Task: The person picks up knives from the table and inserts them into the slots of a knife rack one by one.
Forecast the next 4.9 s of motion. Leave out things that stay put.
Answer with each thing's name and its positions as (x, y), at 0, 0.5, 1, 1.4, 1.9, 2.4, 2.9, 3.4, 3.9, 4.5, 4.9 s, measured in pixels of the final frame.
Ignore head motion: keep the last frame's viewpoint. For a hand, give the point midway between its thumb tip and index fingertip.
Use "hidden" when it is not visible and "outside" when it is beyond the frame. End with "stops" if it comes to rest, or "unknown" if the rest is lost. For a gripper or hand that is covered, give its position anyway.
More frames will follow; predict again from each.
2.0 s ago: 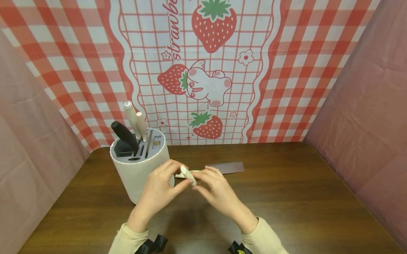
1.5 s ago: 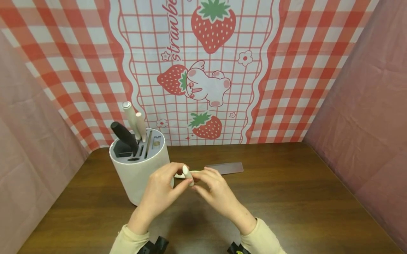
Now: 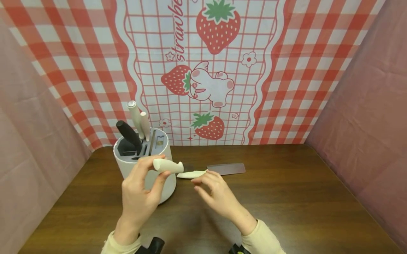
cream-handled pointed knife: (176, 168) (152, 160) (138, 158) (128, 156) (121, 155) (121, 157) (125, 156) (130, 154) (133, 153) (138, 152) (139, 150)
left hand: (170, 164) (140, 161) (122, 162) (112, 162) (106, 161) (110, 161) (116, 158) (124, 154) (128, 152) (136, 147) (138, 146)
right hand: (197, 184) (198, 185) (200, 184) (202, 185) (203, 183) (204, 184) (203, 185) (201, 187) (200, 182) (198, 175) (196, 175)

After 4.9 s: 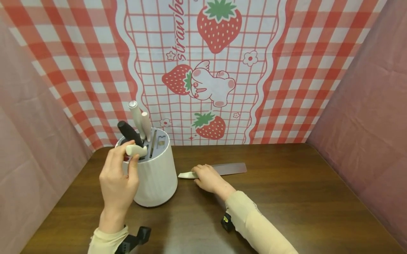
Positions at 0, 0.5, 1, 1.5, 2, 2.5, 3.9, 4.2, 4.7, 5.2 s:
cream-handled pointed knife: (141, 151) (143, 147) (142, 142) (144, 141) (145, 138) (150, 134) stops
left hand: (140, 146) (144, 142) (142, 137) (143, 136) (143, 137) (144, 140) (158, 149) (163, 150) (173, 153) (185, 160)
right hand: (197, 175) (199, 173) (201, 173) (205, 174) (207, 175) (207, 174) (214, 166) (217, 166) stops

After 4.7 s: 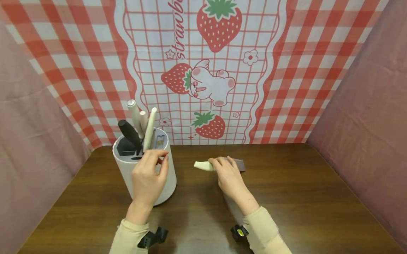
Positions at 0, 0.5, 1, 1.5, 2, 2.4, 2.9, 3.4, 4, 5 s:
cream-handled cleaver: (219, 166) (214, 165) (210, 165) (205, 166) (201, 169) (197, 171) (191, 175) (192, 177) (196, 177) (164, 167)
left hand: (171, 153) (184, 160) (195, 164) (202, 160) (203, 158) (201, 159) (196, 161) (196, 166) (204, 171) (158, 174)
right hand: (219, 164) (216, 163) (213, 163) (208, 164) (204, 167) (201, 170) (198, 175) (197, 178) (202, 179) (209, 174)

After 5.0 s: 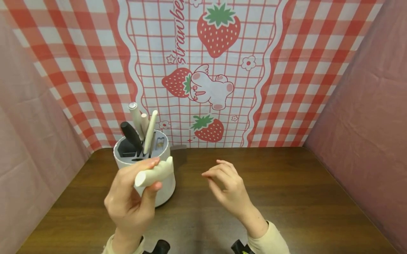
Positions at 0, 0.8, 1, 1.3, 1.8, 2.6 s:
cream-handled cleaver: (167, 166) (141, 156) (142, 156) (149, 155) (146, 150) hidden
left hand: (161, 173) (136, 172) (140, 171) (152, 169) (150, 150) unknown
right hand: (209, 175) (215, 177) (216, 177) (216, 177) (219, 175) unknown

